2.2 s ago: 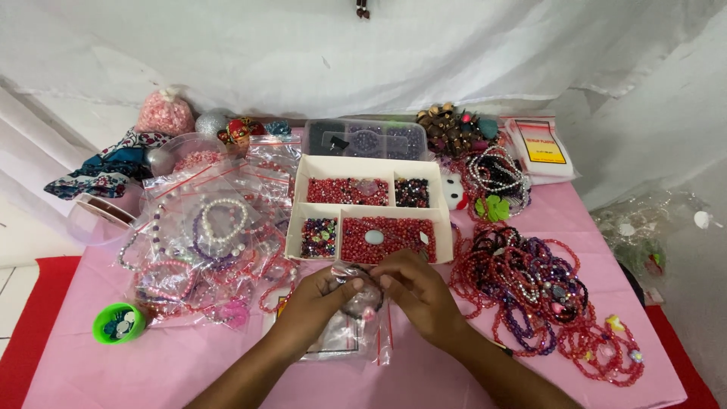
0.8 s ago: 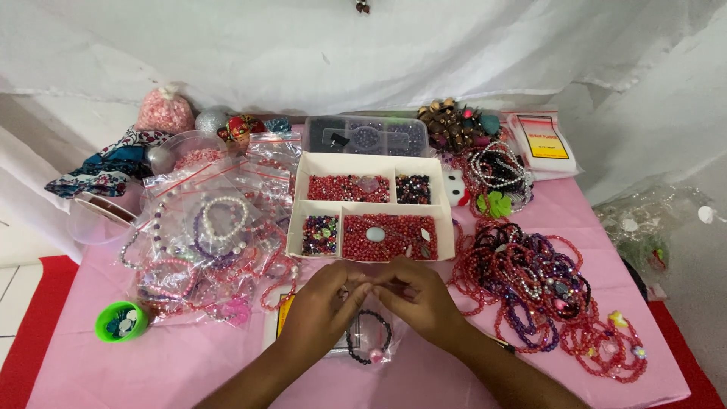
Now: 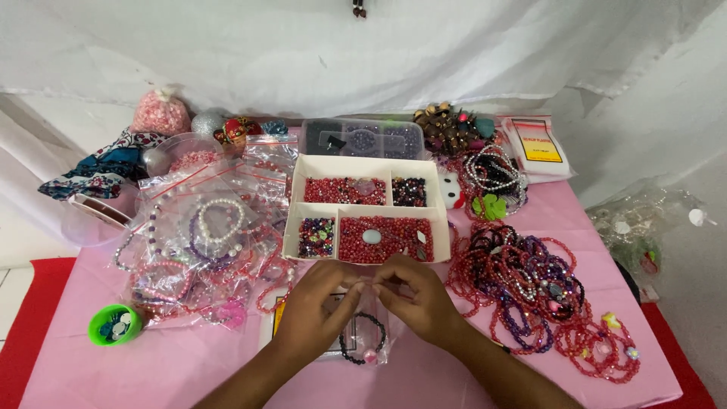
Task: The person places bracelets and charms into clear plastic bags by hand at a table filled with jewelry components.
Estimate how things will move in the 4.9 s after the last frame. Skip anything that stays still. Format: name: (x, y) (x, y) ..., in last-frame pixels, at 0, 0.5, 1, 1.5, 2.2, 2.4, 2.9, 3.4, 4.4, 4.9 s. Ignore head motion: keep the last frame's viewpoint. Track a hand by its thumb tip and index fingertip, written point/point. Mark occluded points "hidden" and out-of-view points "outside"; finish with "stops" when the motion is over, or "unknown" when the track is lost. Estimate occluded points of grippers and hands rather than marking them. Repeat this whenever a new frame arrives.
black bead bracelet with pink charm: (362, 339) (360, 338) (362, 340) (362, 343) (349, 330) (349, 327) (344, 316) (311, 280) (247, 211) (247, 211)
small clear zip bag: (362, 325) (360, 324) (362, 325) (362, 328) (354, 316) (354, 313) (351, 305) (248, 238) (226, 201) (226, 201)
pack of zip bags with yellow label: (332, 342) (332, 342) (332, 342) (332, 342) (332, 342) (332, 342) (332, 342) (332, 342) (332, 342) (348, 330)
left hand: (361, 287)/(360, 289) (357, 283)/(361, 279) (359, 285)/(361, 282) (362, 289)/(363, 287) (347, 270)/(345, 276) (343, 268)/(337, 277) (337, 264)/(332, 273) (223, 208)/(238, 211) (286, 235)/(281, 211) (358, 373)/(378, 289)
right hand: (372, 288)/(376, 291) (374, 286)/(371, 289) (372, 286)/(367, 289) (372, 292)/(363, 286) (381, 281)/(388, 290) (386, 278)/(389, 285) (391, 272)/(396, 283) (413, 254)/(398, 254) (398, 264)/(399, 278) (387, 271)/(388, 297)

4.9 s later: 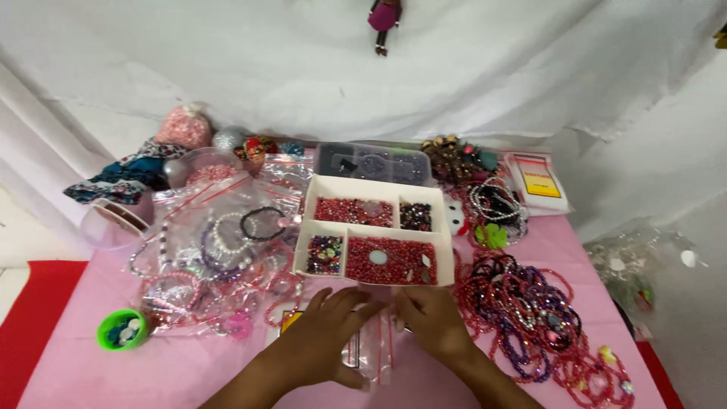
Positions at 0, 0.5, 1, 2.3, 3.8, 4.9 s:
pack of zip bags with yellow label: (352, 347) (358, 327) (359, 325) (336, 341) (342, 344) (342, 344)
small clear zip bag: hidden hidden hidden (381, 325) (369, 313) (361, 294)
left hand: (359, 391)/(384, 307) (363, 364)/(368, 279) (361, 359)/(369, 283) (376, 327)/(381, 297) (351, 298)/(347, 291) (342, 287)/(333, 262)
right hand: (393, 290)/(392, 315) (384, 303)/(383, 280) (383, 298)/(386, 295) (390, 302)/(390, 302) (383, 329)/(358, 323) (369, 321)/(370, 281)

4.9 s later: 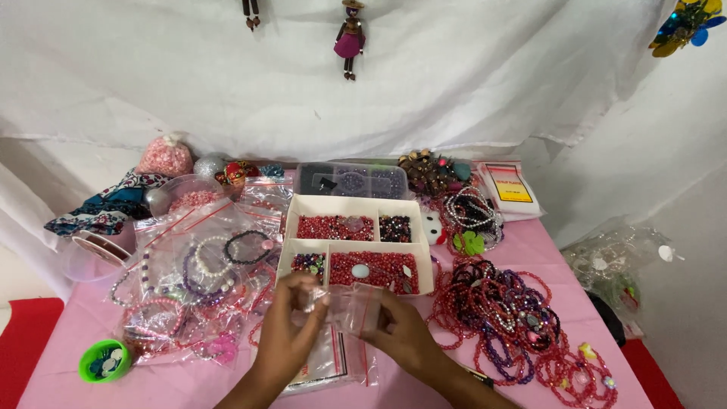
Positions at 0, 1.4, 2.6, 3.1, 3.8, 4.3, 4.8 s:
small clear zip bag: (344, 308) (352, 326) (342, 337) (342, 338) (347, 336) (353, 327) (350, 337)
red bead strand with star charms: (579, 376) (579, 376) (579, 376) (573, 361) (520, 283) (486, 286) (480, 278)
left hand: (324, 303)/(315, 279) (346, 328)/(355, 313) (327, 356)/(350, 315) (327, 356)/(344, 317) (340, 349)/(356, 308) (332, 337)/(348, 309) (335, 349)/(349, 325)
right hand: (352, 334)/(353, 295) (399, 293)/(399, 294) (525, 307)/(520, 273) (573, 373)/(583, 362) (540, 270)/(535, 259) (498, 281)/(483, 280) (480, 263)/(481, 283)

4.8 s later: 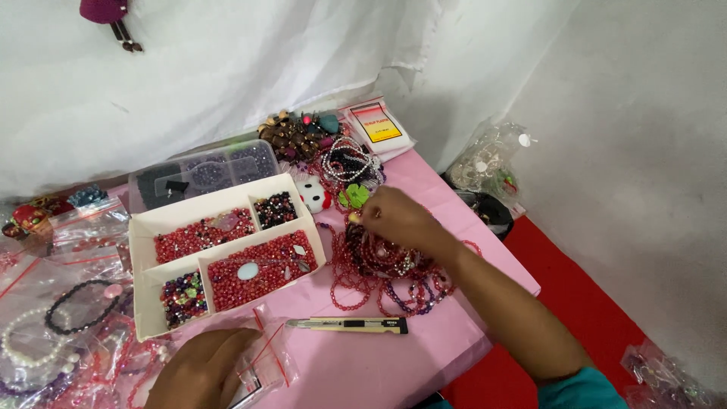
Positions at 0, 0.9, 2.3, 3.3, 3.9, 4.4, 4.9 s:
small clear zip bag: (259, 344) (257, 342) (235, 378) (240, 356) (230, 353) (239, 351) (240, 354)
red bead strand with star charms: (366, 233) (354, 231) (258, 315) (274, 302) (268, 339) (265, 332) (265, 333)
left hand: (245, 365)/(253, 333) (243, 356)/(258, 312) (264, 388)/(254, 345) (235, 340)/(244, 325) (266, 360)/(230, 353) (266, 358)/(237, 354) (259, 351)/(254, 344)
right hand: (364, 216)/(370, 235) (364, 206)/(360, 217) (300, 283)/(279, 290) (279, 312)/(269, 295) (263, 331)/(263, 340) (265, 327)/(254, 326) (264, 336)/(270, 339)

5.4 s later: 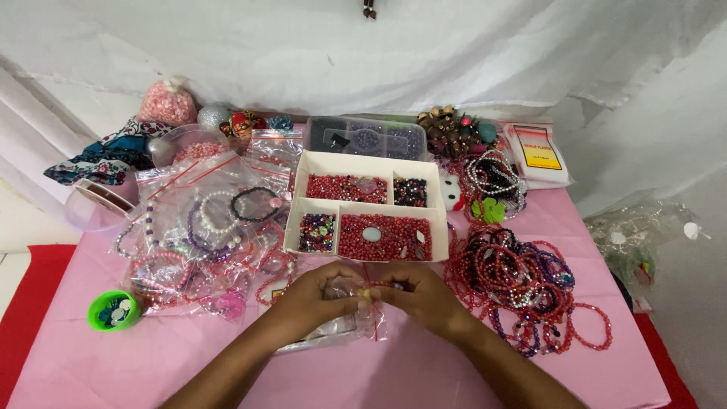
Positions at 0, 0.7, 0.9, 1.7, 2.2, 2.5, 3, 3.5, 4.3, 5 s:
small clear zip bag: (346, 310) (347, 324) (349, 333) (360, 290) (361, 264) (349, 317) (351, 304) (345, 290) (348, 326) (338, 301)
red bead strand with star charms: (373, 291) (369, 291) (370, 296) (376, 280) (388, 263) (368, 296) (371, 293) (369, 278) (366, 297) (352, 276)
left hand: (364, 305)/(363, 287) (358, 298)/(359, 285) (361, 301)/(358, 294) (343, 284)/(350, 276) (336, 258)/(334, 258) (364, 293)/(373, 281) (366, 299)/(363, 294) (356, 284)/(354, 286) (361, 297)/(358, 307) (338, 260)/(340, 258)
right hand: (371, 291)/(370, 293) (374, 289)/(362, 272) (370, 296)/(361, 286) (382, 274)/(383, 272) (396, 259)/(397, 255) (371, 291)/(367, 283) (369, 291)/(368, 280) (387, 268)/(379, 260) (381, 279)/(369, 271) (380, 287)/(375, 262)

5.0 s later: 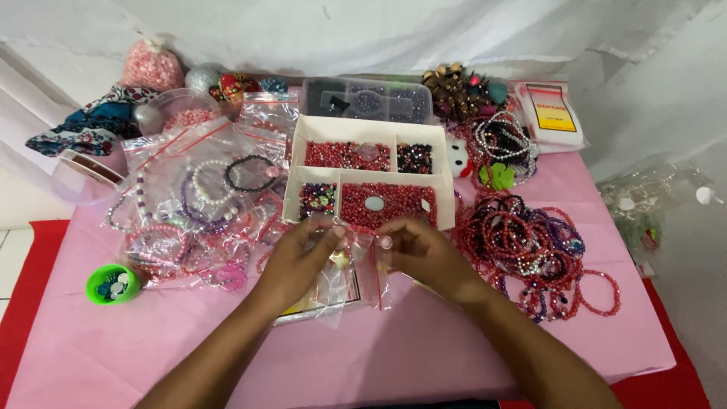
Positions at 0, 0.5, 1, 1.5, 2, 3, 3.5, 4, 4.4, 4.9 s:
small clear zip bag: (341, 273) (350, 285) (350, 282) (348, 282) (348, 284) (350, 285) (350, 284) (353, 281) (369, 274) (373, 271)
red bead strand with star charms: (354, 248) (374, 258) (372, 260) (373, 260) (366, 272) (362, 283) (355, 288) (351, 293) (372, 284) (376, 274)
left hand: (340, 231)/(342, 229) (363, 260)/(369, 259) (363, 259)/(369, 257) (366, 255)/(371, 252) (367, 262)/(370, 262) (364, 257)/(378, 245) (366, 255)/(378, 246) (364, 246)/(375, 241) (367, 264)/(376, 247) (376, 283)/(377, 273)
right hand: (383, 258)/(378, 232) (405, 232)/(395, 219) (404, 230)/(390, 213) (404, 234)/(390, 231) (395, 249)/(378, 251) (392, 244)/(390, 230) (390, 244)/(376, 237) (383, 249)/(370, 248) (389, 246)/(389, 239) (395, 241)/(398, 237)

